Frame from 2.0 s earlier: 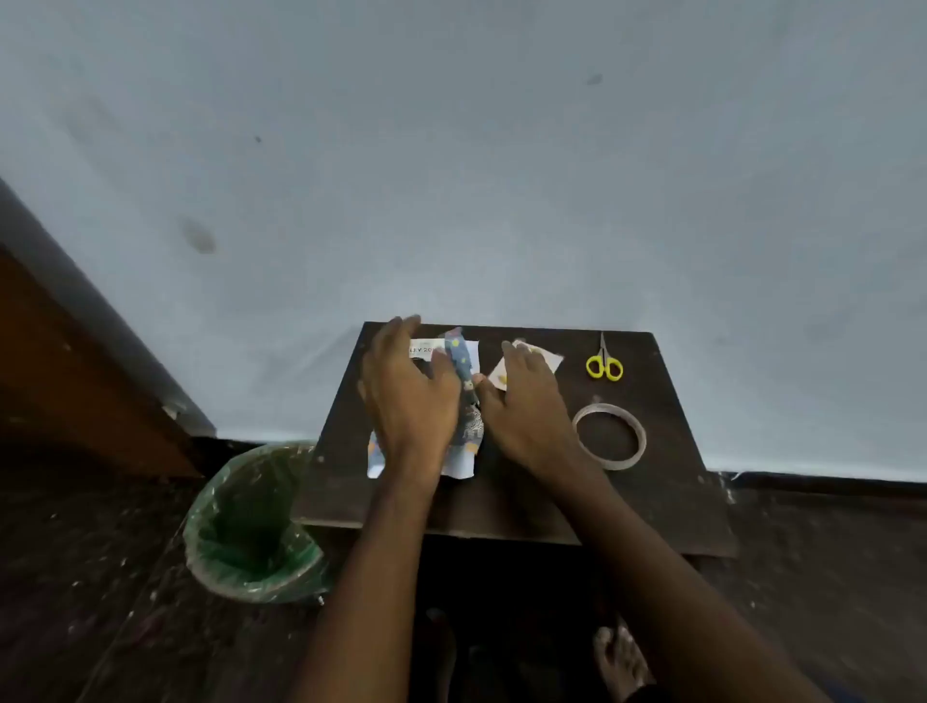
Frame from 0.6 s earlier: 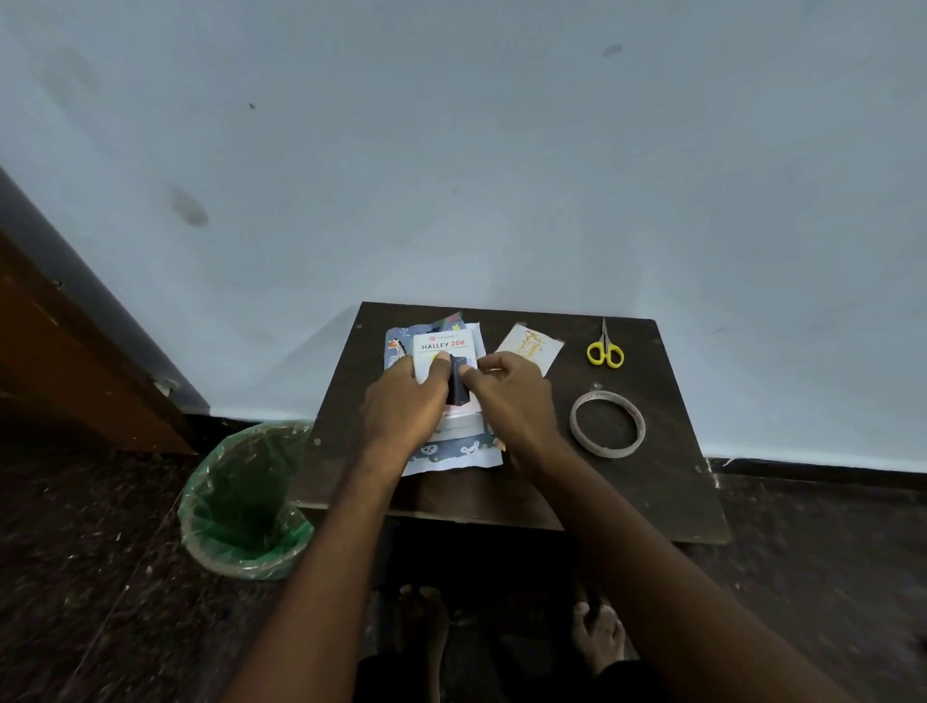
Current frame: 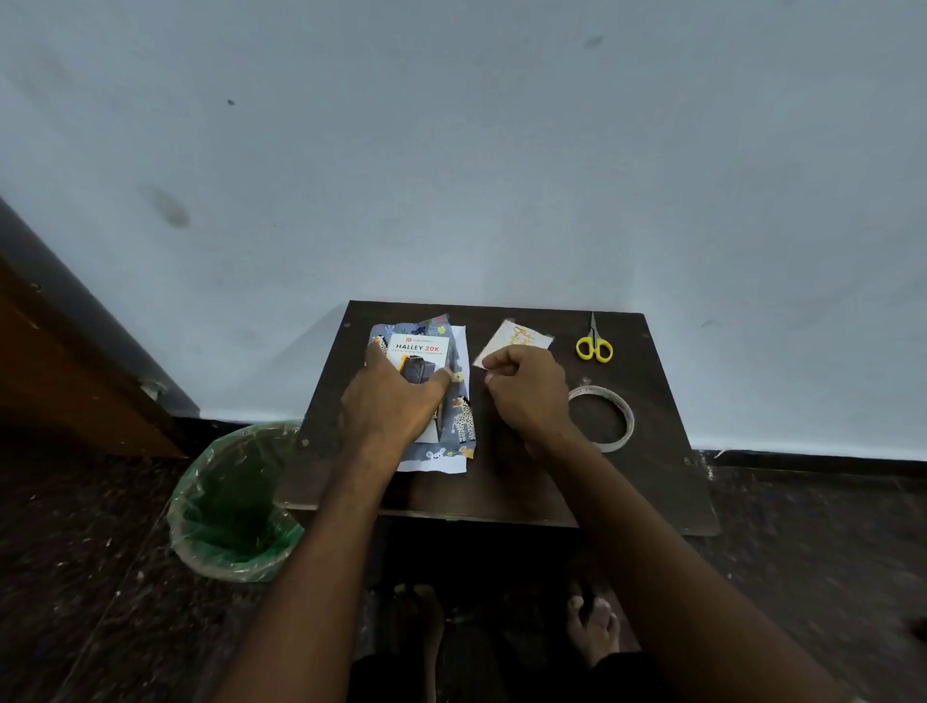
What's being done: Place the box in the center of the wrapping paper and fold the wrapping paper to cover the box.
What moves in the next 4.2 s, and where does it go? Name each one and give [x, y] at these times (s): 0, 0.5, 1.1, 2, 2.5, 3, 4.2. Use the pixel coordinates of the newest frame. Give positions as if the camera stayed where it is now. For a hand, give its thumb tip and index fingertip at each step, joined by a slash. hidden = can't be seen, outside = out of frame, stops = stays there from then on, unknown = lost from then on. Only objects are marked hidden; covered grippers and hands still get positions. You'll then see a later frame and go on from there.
white power bank box: [419, 377] [419, 373] [457, 352] [402, 327] [331, 312] [322, 293] [392, 369]
blue patterned wrapping paper: [449, 415] [452, 417] [502, 393] [439, 415] [403, 390] [405, 384] [395, 436]
left hand: [445, 366]/[384, 347] [442, 358]/[399, 346] [464, 332]/[443, 334] [382, 306]/[402, 328] [332, 295]/[302, 273] [335, 281]/[269, 236] [419, 353]/[378, 333]
right hand: [494, 381]/[478, 370] [458, 408]/[460, 390] [524, 395]/[521, 391] [457, 363]/[437, 360] [377, 427]/[381, 385] [378, 431]/[386, 397] [458, 358]/[429, 355]

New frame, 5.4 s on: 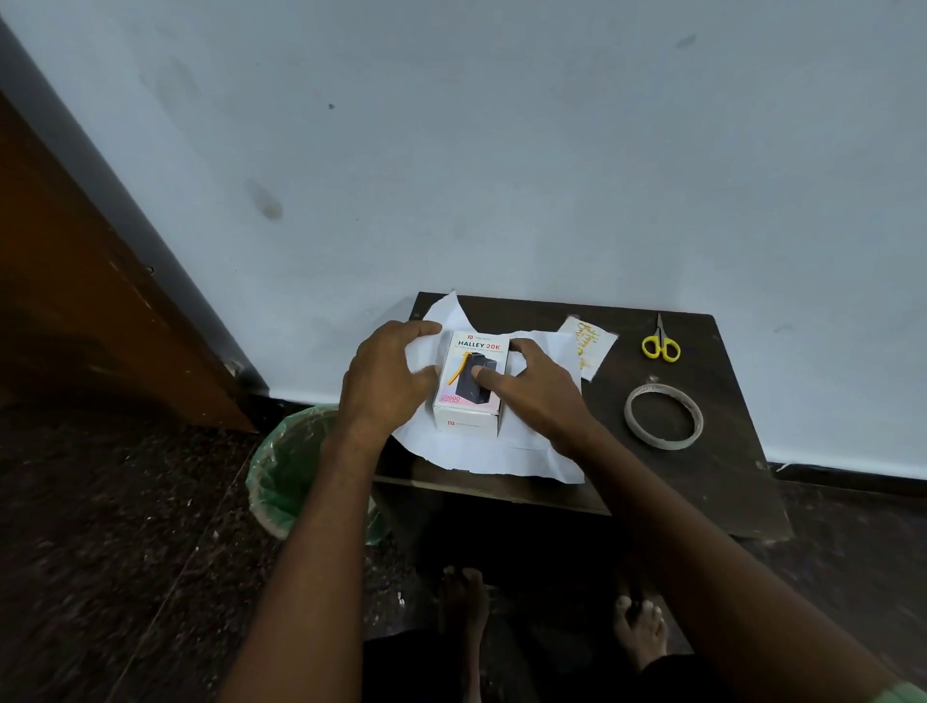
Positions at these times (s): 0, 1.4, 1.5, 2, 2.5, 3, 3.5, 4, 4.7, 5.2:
white power bank box: [472, 381] [516, 379] [525, 377] [501, 381] [497, 382] [494, 383] [491, 384] [507, 378] [513, 392] [515, 387]
blue patterned wrapping paper: [485, 435] [470, 411] [478, 414] [487, 434] [491, 436] [491, 436] [481, 431] [516, 432] [501, 423] [496, 413]
left hand: [435, 367]/[434, 326] [471, 382]/[497, 356] [473, 400]/[504, 363] [460, 407]/[478, 379] [474, 349]/[483, 375] [469, 357]/[472, 361] [427, 370]/[414, 347] [483, 370]/[490, 345] [491, 377]/[489, 340] [509, 380]/[495, 339]
right hand: [476, 365]/[497, 347] [509, 357]/[525, 354] [516, 354]/[533, 353] [508, 359]/[530, 352] [503, 359]/[525, 352] [498, 369]/[538, 338] [471, 395]/[519, 333] [470, 396]/[508, 342] [503, 329]/[512, 315] [525, 297]/[512, 317]

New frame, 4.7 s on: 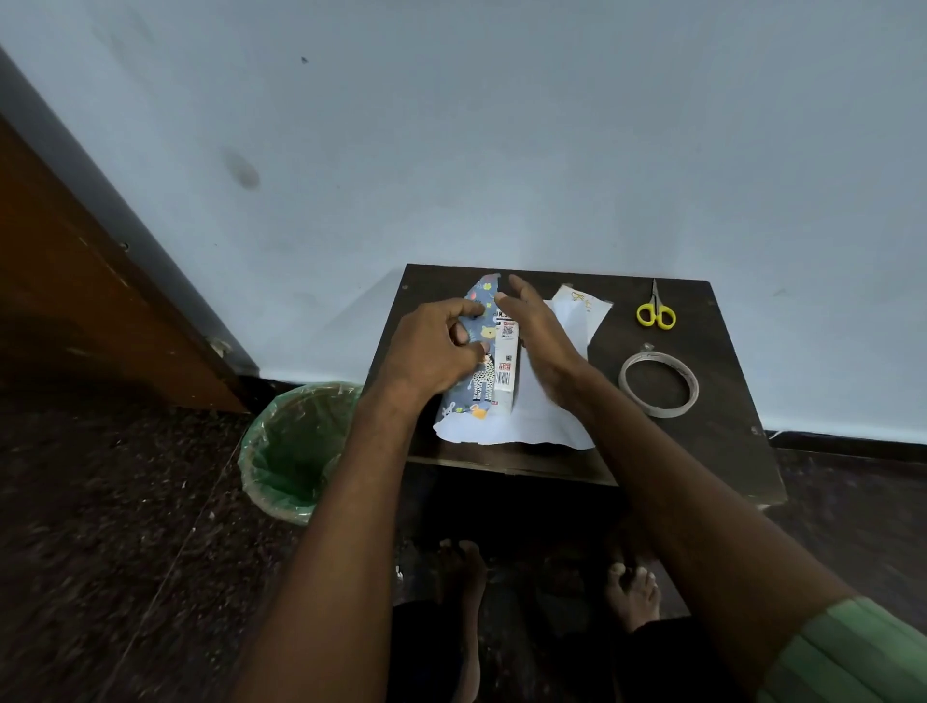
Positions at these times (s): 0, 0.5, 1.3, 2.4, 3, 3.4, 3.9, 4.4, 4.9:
white power bank box: [504, 362] [506, 358] [505, 360] [508, 364] [522, 362] [525, 366] [529, 372] [530, 370] hidden
blue patterned wrapping paper: [492, 394] [487, 384] [488, 382] [524, 375] [505, 375] [499, 375] [512, 383] stops
left hand: [481, 348]/[479, 310] [499, 350]/[485, 308] [484, 353]/[486, 309] [478, 352]/[490, 320] [500, 355]/[504, 316] [494, 355]/[488, 312] [502, 366]/[506, 320] [511, 363]/[509, 320] [501, 364]/[508, 326]
right hand: [492, 298]/[502, 284] [515, 264]/[502, 286] [501, 264]/[479, 296] [560, 359]/[581, 326] [535, 332]/[517, 324] [497, 345]/[501, 302] [527, 334]/[533, 343] [567, 299]/[572, 322] [548, 305]/[539, 308]

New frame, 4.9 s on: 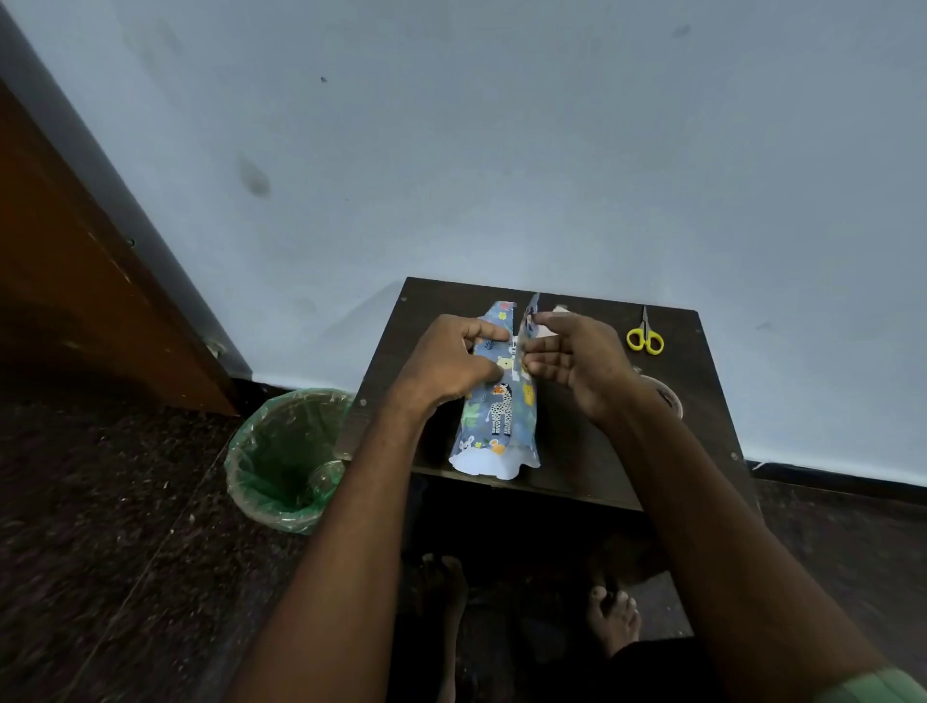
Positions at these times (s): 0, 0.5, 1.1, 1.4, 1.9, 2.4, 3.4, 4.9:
blue patterned wrapping paper: [501, 391] [496, 391] [496, 390] [496, 392] [495, 393] [493, 389] [486, 385] [501, 366]
left hand: [494, 378]/[502, 342] [495, 377]/[493, 338] [496, 366]/[484, 340] [497, 368]/[489, 344] [507, 388]/[494, 345] [497, 361]/[471, 329] [483, 348]/[483, 362] [494, 389]/[509, 337]
right hand: [543, 324]/[533, 326] [519, 341]/[528, 333] [538, 345]/[522, 338] [521, 361]/[522, 339] [538, 371]/[522, 341] [543, 379]/[525, 343] [500, 390]/[523, 313] [540, 391]/[555, 336]

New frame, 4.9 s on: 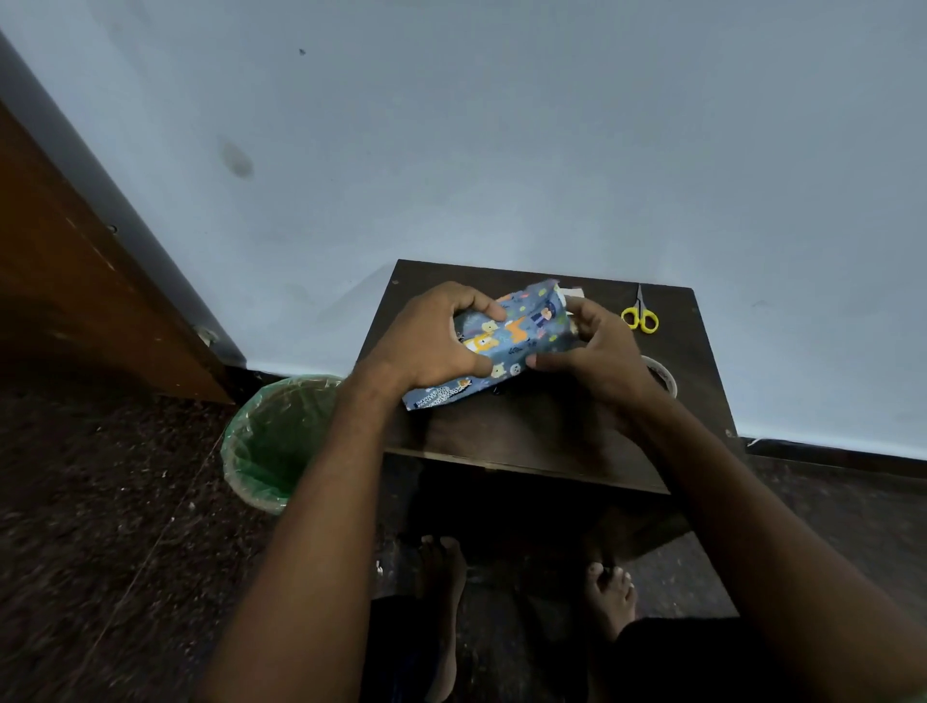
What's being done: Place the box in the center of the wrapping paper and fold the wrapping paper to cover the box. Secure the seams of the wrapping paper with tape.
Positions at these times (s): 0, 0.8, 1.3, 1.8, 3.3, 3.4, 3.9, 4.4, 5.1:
roll of clear tape: [655, 380] [655, 380] [655, 380] [655, 380] [585, 344] [545, 358] [547, 346] [559, 346] [544, 357]
left hand: [486, 371]/[501, 318] [488, 380]/[510, 344] [486, 371]/[492, 338] [481, 353]/[493, 333] [524, 304]/[545, 311] [518, 301]/[544, 310] [518, 308]/[538, 306] [527, 317]/[538, 314] [500, 289]/[510, 291]
right hand: [533, 372]/[548, 316] [501, 377]/[504, 333] [502, 370]/[502, 355] [492, 371]/[491, 350] [584, 318]/[588, 275] [543, 335]/[552, 284] [538, 319]/[566, 257] [550, 323]/[544, 270] [559, 342]/[531, 330]

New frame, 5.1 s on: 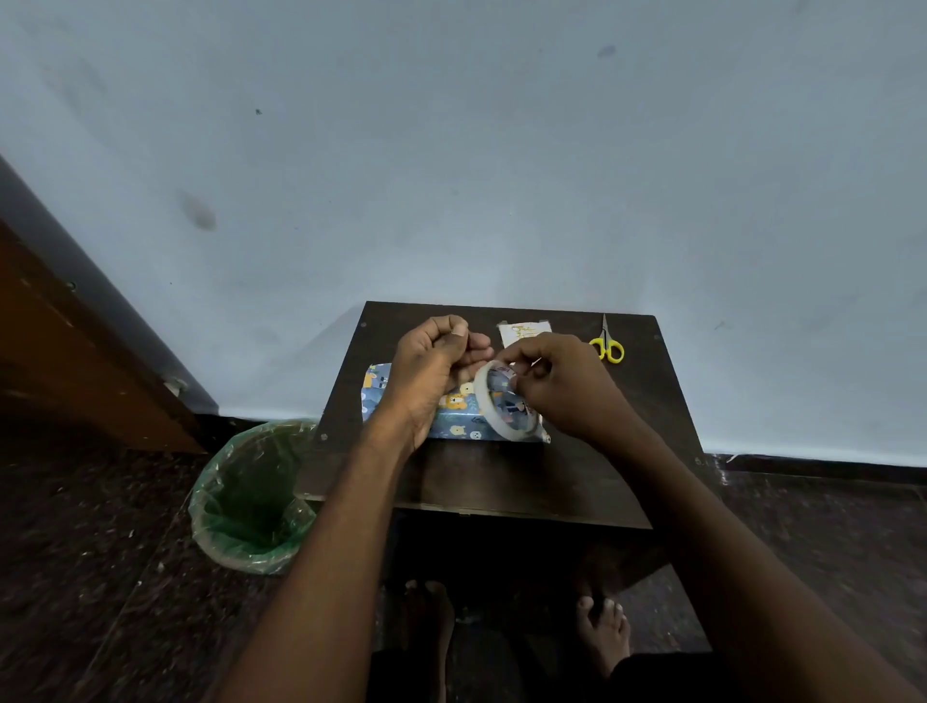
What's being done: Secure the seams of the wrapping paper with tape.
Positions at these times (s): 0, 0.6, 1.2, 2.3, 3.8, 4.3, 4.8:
roll of clear tape: [507, 400] [507, 384] [507, 385] [489, 411] [486, 404] [493, 386] [508, 386]
left hand: [463, 331]/[474, 332] [482, 341]/[491, 329] [481, 336]/[495, 345] [494, 351]/[502, 354] [491, 345]/[501, 349] [472, 328]/[485, 317] [491, 342]/[487, 308]
right hand: [525, 380]/[497, 370] [521, 362]/[496, 341] [534, 353]/[486, 342] [513, 332]/[500, 311] [512, 335]/[504, 304] [502, 369]/[489, 365] [508, 369]/[498, 368]

